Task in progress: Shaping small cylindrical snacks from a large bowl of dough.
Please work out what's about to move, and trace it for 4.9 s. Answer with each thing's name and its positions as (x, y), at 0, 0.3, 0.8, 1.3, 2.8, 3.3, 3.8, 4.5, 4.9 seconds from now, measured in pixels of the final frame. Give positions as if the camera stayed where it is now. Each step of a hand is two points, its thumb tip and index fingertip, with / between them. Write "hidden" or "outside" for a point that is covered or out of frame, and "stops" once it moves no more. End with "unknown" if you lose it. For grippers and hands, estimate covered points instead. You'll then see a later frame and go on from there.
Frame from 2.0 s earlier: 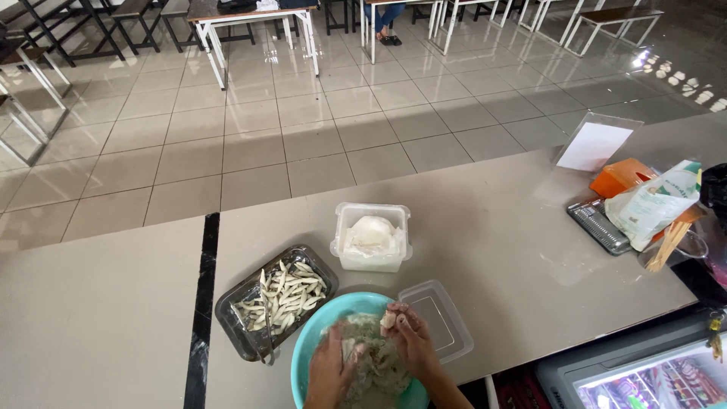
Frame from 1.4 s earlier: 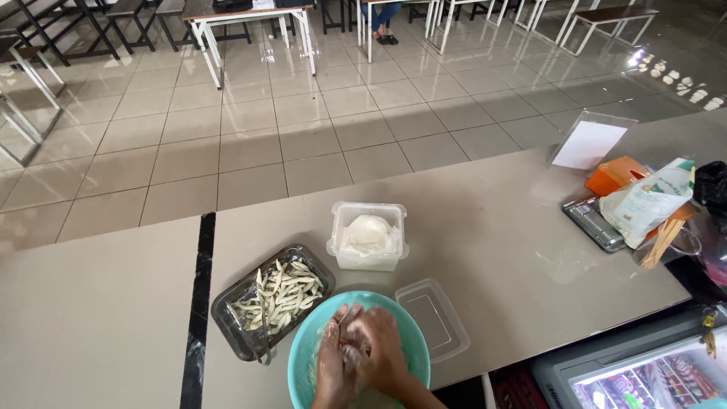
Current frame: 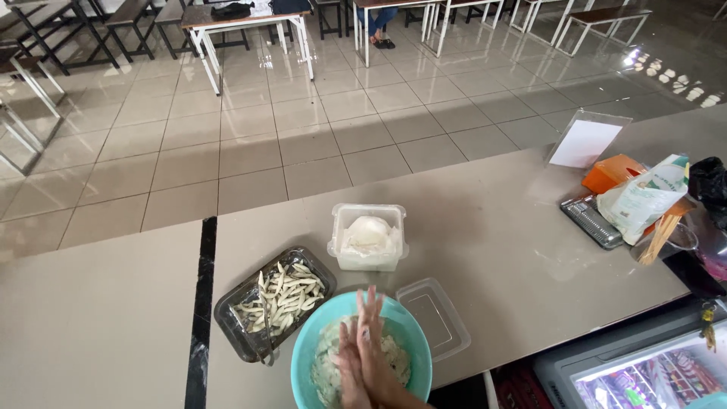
large mass of pale dough: (363, 361) (363, 361) (363, 361) (363, 361) (353, 374) (357, 365) stops
small dough piece: hidden hidden hidden hidden (359, 325) (351, 286) hidden hidden hidden
left hand: (329, 340)/(340, 322) (320, 335)/(331, 310) (329, 342)/(333, 312) (335, 345)/(337, 318) (333, 330)/(338, 312) (359, 363)/(349, 334) (342, 345)/(338, 329) (341, 333)/(339, 320) (346, 336)/(348, 331)
right hand: (364, 328)/(362, 293) (360, 334)/(357, 299) (364, 329)/(357, 302) (367, 329)/(363, 294) (359, 325)/(351, 328) (359, 274)/(343, 273) (338, 291)/(322, 290) (360, 353)/(351, 337) (363, 349)/(362, 340)

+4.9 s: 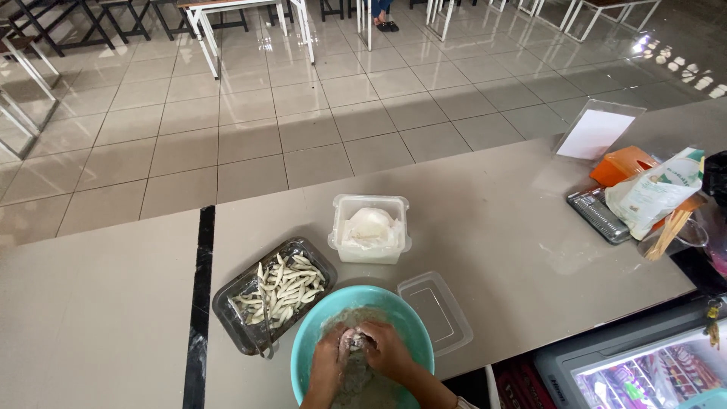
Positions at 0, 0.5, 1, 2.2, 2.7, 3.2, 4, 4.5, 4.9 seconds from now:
small dough piece: (354, 339) (353, 342) (355, 339) (360, 356) (349, 333) (354, 341) hidden hidden hidden
left hand: (348, 332)/(350, 327) (352, 340)/(347, 324) (345, 330)/(345, 328) (353, 345)/(357, 341) (356, 336)/(351, 325) (341, 321)/(356, 317) (324, 332)/(336, 305) (322, 336)/(332, 306) (329, 340)/(330, 308)
right hand: (365, 344)/(364, 336) (356, 343)/(356, 336) (355, 350)/(352, 331) (368, 342)/(371, 340) (382, 319)/(380, 315) (367, 339)/(361, 333) (364, 304)/(363, 272) (370, 312)/(370, 275) (374, 310)/(376, 275)

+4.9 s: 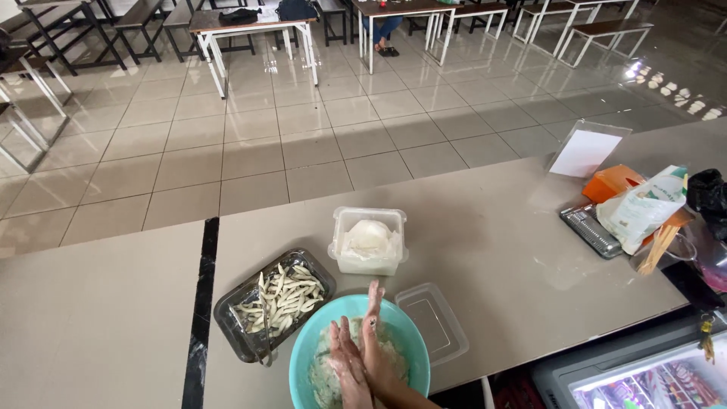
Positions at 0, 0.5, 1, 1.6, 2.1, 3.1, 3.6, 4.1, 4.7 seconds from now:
large mass of pale dough: (359, 366) (359, 366) (359, 366) (359, 366) (359, 366) (351, 380) (356, 373) (354, 377) (355, 383)
small dough piece: hidden hidden hidden (342, 363) (340, 361) (368, 347) hidden hidden hidden
left hand: (328, 352)/(330, 322) (323, 347)/(325, 318) (327, 348)/(322, 320) (335, 353)/(337, 322) (347, 352)/(353, 324) (333, 340)/(330, 327) (352, 367)/(342, 342) (342, 337)/(343, 332) (349, 345)/(348, 337)
right hand: (373, 321)/(376, 287) (360, 341)/(359, 303) (352, 353)/(341, 317) (364, 335)/(354, 306) (360, 332)/(354, 302) (374, 332)/(357, 331) (333, 266)/(313, 274) (366, 344)/(360, 333) (361, 358)/(355, 336)

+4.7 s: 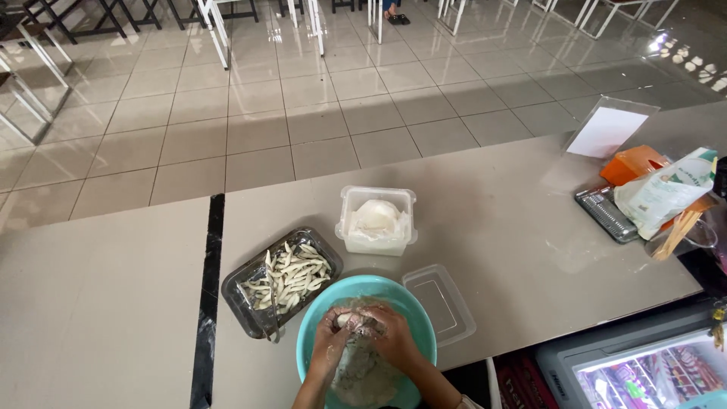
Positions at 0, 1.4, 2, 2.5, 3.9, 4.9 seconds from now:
right hand: (368, 334)/(363, 313) (377, 322)/(371, 299) (367, 332)/(366, 311) (375, 330)/(369, 322) (373, 329)/(368, 315) (364, 334)/(364, 324)

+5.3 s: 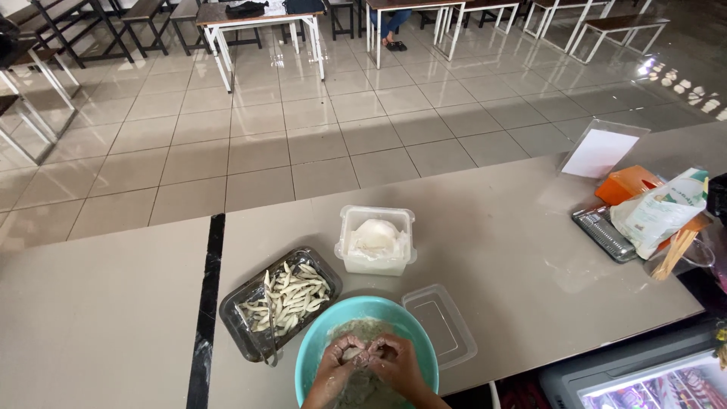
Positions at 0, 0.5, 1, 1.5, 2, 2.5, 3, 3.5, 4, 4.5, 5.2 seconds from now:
small dough piece: (351, 353) (359, 364) (384, 330) hidden hidden hidden hidden hidden hidden hidden (368, 335)
left hand: (365, 357)/(363, 350) (354, 358)/(358, 351) (358, 342)/(366, 338) (337, 328)/(359, 314) (315, 338)/(335, 307) (324, 347)/(343, 314) (326, 344)/(342, 315) (321, 339)/(333, 312) (328, 346)/(334, 314) (349, 341)/(333, 316) (347, 345)/(349, 330)
right hand: (369, 358)/(372, 354) (388, 349)/(387, 350) (403, 325)/(392, 324) (364, 352)/(363, 346) (364, 341)/(364, 299) (378, 320)/(383, 284) (354, 330)/(372, 300) (373, 331)/(380, 298) (373, 337)/(367, 305) (379, 322)/(364, 298) (372, 321)/(364, 315)

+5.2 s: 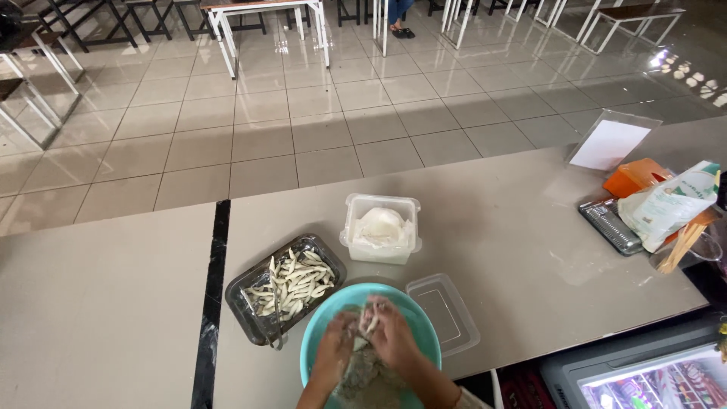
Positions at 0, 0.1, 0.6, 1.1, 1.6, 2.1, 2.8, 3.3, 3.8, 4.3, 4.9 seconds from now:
small dough piece: (370, 322) (372, 302) (357, 288) (337, 340) hidden hidden (381, 319) hidden hidden hidden hidden
left hand: (350, 331)/(352, 316) (359, 345)/(355, 323) (340, 315)/(350, 306) (307, 314)/(344, 289) (324, 328)/(339, 300) (328, 325)/(334, 300) (352, 333)/(342, 312) (354, 340)/(351, 319) (346, 326)/(339, 311) (356, 336)/(349, 306) (348, 323)/(347, 308)
right hand: (375, 308)/(367, 302) (374, 295)/(368, 285) (364, 282)/(351, 270) (345, 326)/(333, 302) (360, 306)/(369, 275) (365, 319)/(368, 288) (389, 300)/(379, 302) (368, 306)/(362, 292) (365, 346)/(360, 322) (368, 345)/(365, 323) (366, 340)/(364, 321)

